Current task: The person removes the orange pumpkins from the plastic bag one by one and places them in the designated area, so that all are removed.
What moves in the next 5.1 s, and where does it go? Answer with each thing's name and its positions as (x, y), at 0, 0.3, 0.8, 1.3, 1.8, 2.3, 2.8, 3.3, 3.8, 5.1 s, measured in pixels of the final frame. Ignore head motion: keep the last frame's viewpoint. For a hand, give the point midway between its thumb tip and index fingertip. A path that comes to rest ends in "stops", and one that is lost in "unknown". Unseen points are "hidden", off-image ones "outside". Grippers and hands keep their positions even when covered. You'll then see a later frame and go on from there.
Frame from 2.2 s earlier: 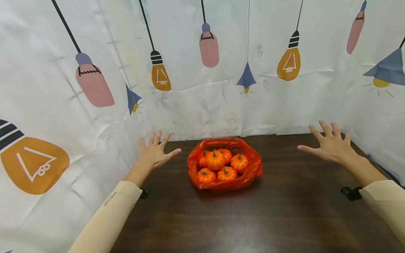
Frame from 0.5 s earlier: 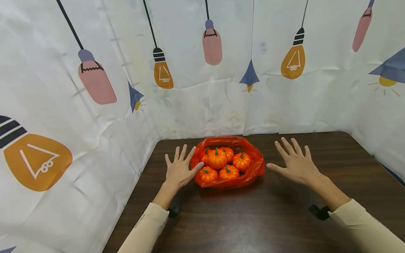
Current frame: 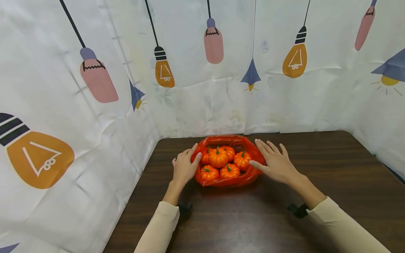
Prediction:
small orange pumpkin: (218, 158) (218, 158) (218, 158) (218, 158) (218, 158) (218, 158) (219, 158) (221, 154) (228, 151) (261, 137)
right hand: (248, 152) (239, 151) (226, 151) (217, 153) (214, 155) (213, 157) (214, 158) (217, 154) (225, 150) (259, 135)

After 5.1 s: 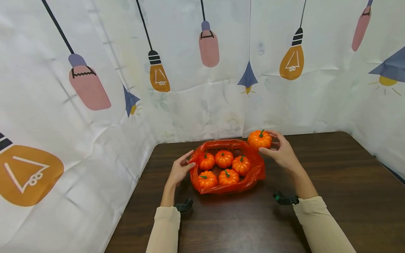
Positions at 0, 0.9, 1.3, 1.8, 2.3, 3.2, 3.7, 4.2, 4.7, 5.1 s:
small orange pumpkin: (259, 141) (272, 145) (275, 148) (275, 151) (274, 151) (274, 148) stops
right hand: (258, 139) (271, 143) (273, 148) (274, 150) (273, 150) (273, 147) (273, 147) (275, 146) (280, 147) (277, 141)

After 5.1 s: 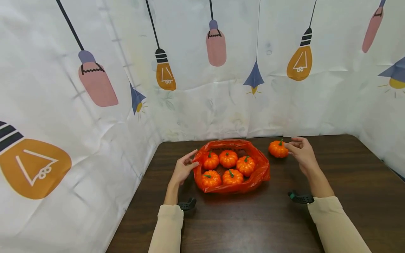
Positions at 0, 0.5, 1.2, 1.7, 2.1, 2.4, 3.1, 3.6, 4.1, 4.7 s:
small orange pumpkin: (246, 165) (246, 165) (246, 165) (246, 165) (246, 166) (246, 165) (248, 161) (250, 156) (254, 153) (263, 148)
right hand: (282, 142) (251, 148) (244, 160) (243, 163) (242, 165) (242, 165) (242, 160) (245, 156) (251, 152) (260, 148)

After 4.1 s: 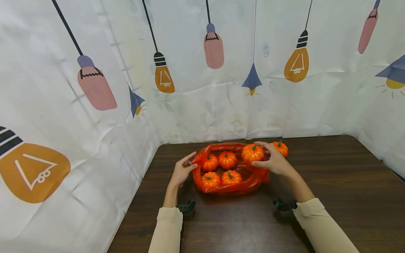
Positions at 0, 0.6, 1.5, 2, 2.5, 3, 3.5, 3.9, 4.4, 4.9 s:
small orange pumpkin: (252, 155) (262, 150) (283, 145) (292, 144) (297, 146) (301, 150) stops
right hand: (249, 153) (258, 149) (279, 143) (289, 143) (294, 145) (298, 148) stops

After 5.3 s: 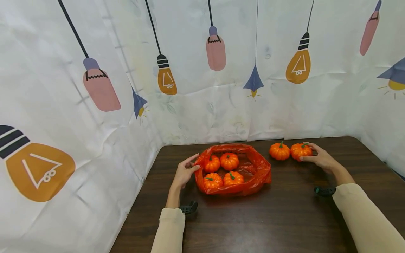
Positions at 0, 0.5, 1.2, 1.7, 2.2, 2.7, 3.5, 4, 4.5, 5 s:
small orange pumpkin: (234, 180) (234, 180) (234, 180) (234, 180) (234, 180) (234, 180) (234, 181) (234, 179) (237, 174) (241, 169)
right hand: (298, 150) (301, 150) (289, 140) (240, 158) (230, 173) (230, 177) (230, 181) (230, 179) (233, 173) (238, 168)

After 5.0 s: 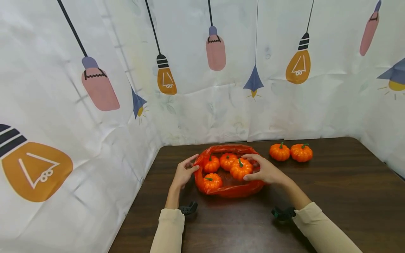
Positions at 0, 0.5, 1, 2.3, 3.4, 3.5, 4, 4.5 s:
small orange pumpkin: (241, 169) (247, 166) (254, 165) (278, 164) (283, 169) stops
right hand: (238, 169) (243, 164) (251, 165) (277, 163) (281, 168) stops

